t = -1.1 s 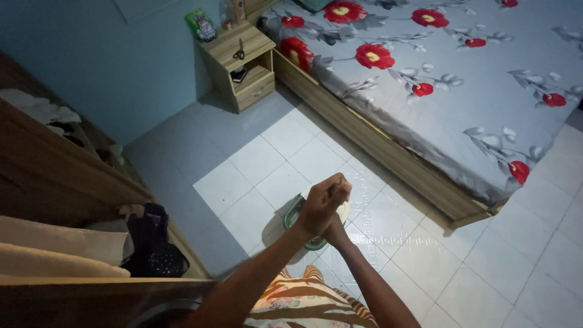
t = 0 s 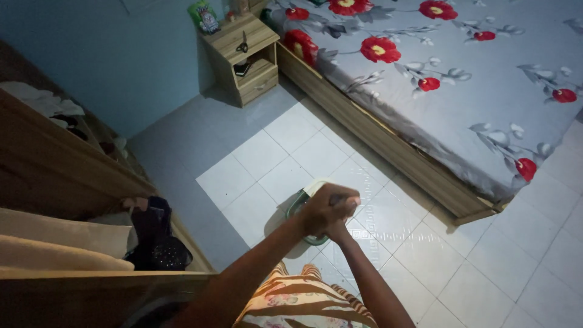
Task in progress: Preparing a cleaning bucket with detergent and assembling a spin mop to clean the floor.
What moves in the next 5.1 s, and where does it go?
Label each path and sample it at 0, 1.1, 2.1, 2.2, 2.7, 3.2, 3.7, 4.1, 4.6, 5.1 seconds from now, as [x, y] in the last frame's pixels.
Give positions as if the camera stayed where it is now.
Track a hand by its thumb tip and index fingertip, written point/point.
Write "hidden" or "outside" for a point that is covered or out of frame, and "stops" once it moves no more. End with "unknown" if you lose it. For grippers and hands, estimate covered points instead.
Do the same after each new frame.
mop with patterned handle: [333, 204] [347, 205] [379, 188] [385, 181] [399, 161] [377, 176] [369, 180] [362, 190] [398, 190] [394, 198]
left hand: [355, 202]/[344, 216] [372, 201]/[363, 211] [365, 153]/[372, 120] [371, 140]/[380, 104] [378, 122]/[375, 75] [375, 114]/[364, 64] [346, 140]/[351, 117] [344, 173]/[347, 158] [402, 202]/[397, 158] [400, 206]/[412, 188]
right hand: [310, 218]/[314, 203] [322, 213]/[323, 204] [396, 193]/[416, 129] [414, 193]/[434, 120] [441, 159]/[462, 78] [434, 168]/[446, 80] [369, 167]/[360, 146] [359, 180]/[356, 177] [398, 185]/[394, 183] [382, 193]/[382, 185]

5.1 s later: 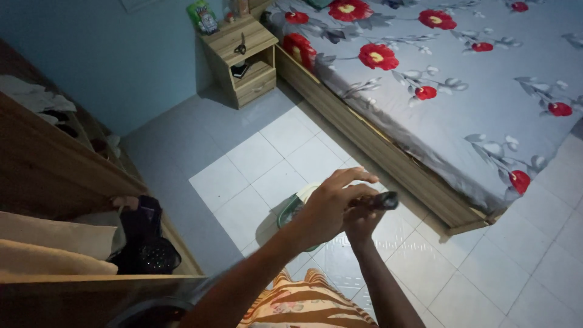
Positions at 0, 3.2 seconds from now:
mop with patterned handle: [363, 204] [279, 277]
left hand: [365, 212]/[375, 194] [262, 138]/[275, 142]
right hand: [354, 199]/[356, 190] outside

